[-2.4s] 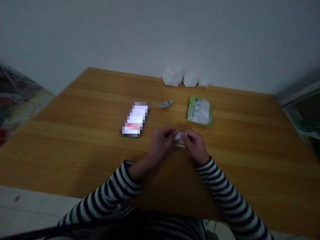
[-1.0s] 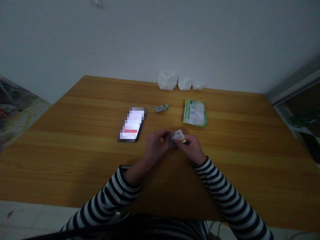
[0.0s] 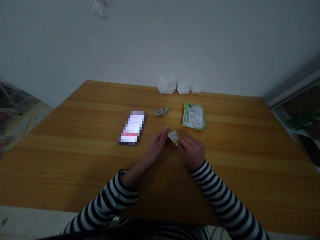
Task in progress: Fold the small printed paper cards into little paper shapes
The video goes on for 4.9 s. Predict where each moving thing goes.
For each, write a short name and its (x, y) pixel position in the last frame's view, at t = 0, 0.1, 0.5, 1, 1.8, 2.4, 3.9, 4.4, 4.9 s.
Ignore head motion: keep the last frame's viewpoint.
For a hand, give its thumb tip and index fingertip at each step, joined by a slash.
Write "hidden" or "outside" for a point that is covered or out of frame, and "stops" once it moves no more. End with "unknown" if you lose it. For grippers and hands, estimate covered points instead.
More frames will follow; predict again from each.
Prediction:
small folded white and green printed paper: (174, 137) (173, 139) (172, 140) (178, 137) (178, 136) (179, 139) (175, 149) (175, 144) (177, 141)
left hand: (169, 130)/(174, 132) (172, 133)/(176, 134) (173, 136)/(176, 135) (176, 137)/(181, 134) (174, 135)/(179, 132) (174, 135)/(172, 128) (174, 133)/(170, 145) (176, 136)/(173, 145) (176, 136)/(177, 144)
right hand: (179, 142)/(178, 145) (177, 142)/(176, 144) (172, 146)/(171, 146) (178, 137)/(180, 142) (178, 137)/(181, 143) (179, 136)/(184, 138) (173, 145)/(178, 153) (176, 140)/(180, 150) (179, 137)/(179, 145)

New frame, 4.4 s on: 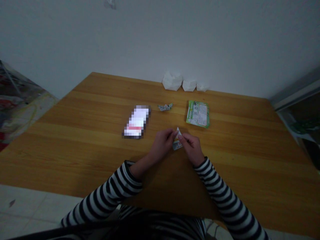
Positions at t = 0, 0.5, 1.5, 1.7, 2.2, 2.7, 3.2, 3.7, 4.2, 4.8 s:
small folded white and green printed paper: (178, 139) (180, 137) (178, 135) (178, 139) (184, 133) (183, 130) (183, 131) (180, 132) (180, 134) (175, 135)
left hand: (179, 132)/(176, 141) (180, 132)/(179, 140) (179, 133)/(174, 127) (180, 137)/(177, 135) (181, 137)/(179, 136) (180, 132)/(178, 133) (179, 131)/(174, 134) (178, 131)/(166, 127) (179, 133)/(169, 127) (175, 128)/(179, 134)
right hand: (179, 136)/(182, 146) (183, 133)/(182, 142) (182, 137)/(180, 125) (180, 145)/(177, 138) (183, 137)/(184, 136) (185, 133)/(186, 138) (185, 133)/(186, 138) (182, 133)/(187, 131) (181, 134)/(186, 129) (181, 136)/(183, 124)

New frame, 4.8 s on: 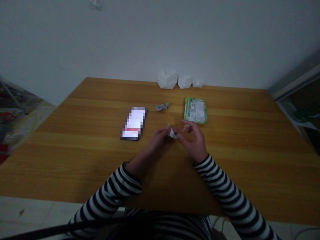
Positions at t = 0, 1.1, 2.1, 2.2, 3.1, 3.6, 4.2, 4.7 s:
small folded white and green printed paper: (173, 133) (179, 130) (176, 131) (176, 132) (172, 132) (180, 129) (178, 129) (176, 130)
left hand: (172, 127)/(177, 132) (175, 133)/(177, 131) (178, 132)/(167, 128) (177, 131)/(169, 127) (169, 123)/(174, 129) (178, 129)/(178, 134) (174, 128)/(178, 134) (179, 132)/(176, 129)
right hand: (179, 134)/(180, 122) (185, 131)/(181, 129) (181, 130)/(185, 126) (181, 130)/(184, 126) (175, 134)/(176, 136) (181, 131)/(183, 125) (177, 132)/(177, 123) (178, 131)/(175, 126)

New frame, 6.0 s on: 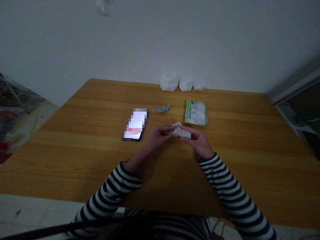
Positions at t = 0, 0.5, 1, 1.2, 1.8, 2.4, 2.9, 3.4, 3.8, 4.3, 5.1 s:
left hand: (178, 136)/(179, 127) (178, 136)/(178, 126) (176, 131)/(177, 128) (176, 135)/(177, 130) (174, 129)/(176, 127) (173, 126)/(176, 132) (177, 132)/(176, 121) (176, 134)/(175, 128) (175, 132)/(173, 125) (176, 133)/(175, 129) (178, 138)/(176, 131)
right hand: (180, 140)/(179, 127) (182, 139)/(180, 126) (180, 139)/(178, 127) (182, 136)/(179, 129) (182, 133)/(182, 123) (185, 133)/(184, 119) (186, 130)/(183, 128) (180, 137)/(180, 128) (182, 135)/(182, 126) (181, 135)/(181, 129) (182, 133)/(182, 133)

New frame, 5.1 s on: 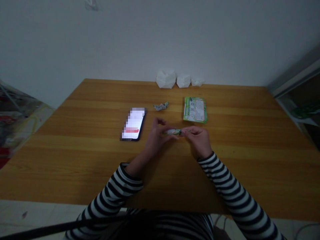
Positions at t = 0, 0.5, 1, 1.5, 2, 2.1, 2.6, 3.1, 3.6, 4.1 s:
small folded white and green printed paper: (174, 132) (177, 132) (180, 134) (178, 132) (181, 135) (183, 135) (181, 136) (176, 132) (177, 132) (181, 133)
left hand: (177, 135)/(175, 128) (178, 132)/(178, 132) (180, 135)/(182, 130) (176, 129)/(173, 129) (180, 133)/(176, 125) (182, 134)/(178, 123) (182, 135)/(184, 128) (174, 134)/(179, 129) (176, 133)/(179, 125) (180, 133)/(183, 127)
right hand: (181, 130)/(182, 131) (178, 133)/(176, 131) (180, 131)/(180, 130) (179, 131)/(175, 128) (187, 125)/(177, 130) (191, 124)/(179, 129) (189, 125)/(177, 128) (178, 133)/(180, 120) (184, 132)/(180, 131) (176, 135)/(182, 131)

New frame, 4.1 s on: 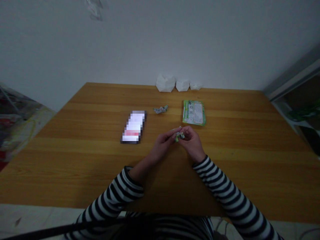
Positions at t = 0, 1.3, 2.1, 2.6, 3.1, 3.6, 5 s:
small folded white and green printed paper: (180, 135) (179, 133) (172, 130) (167, 132) (168, 134) (170, 133) (167, 128)
left hand: (179, 135)/(182, 129) (170, 125)/(174, 123) (176, 137)/(174, 131) (175, 136)/(173, 138) (177, 138)/(175, 140) (176, 136)/(176, 138) (169, 127)/(173, 127)
right hand: (175, 138)/(181, 134) (181, 132)/(181, 129) (174, 138)/(176, 122) (175, 138)/(172, 126) (177, 136)/(176, 139) (178, 138)/(176, 138) (174, 140)/(170, 127)

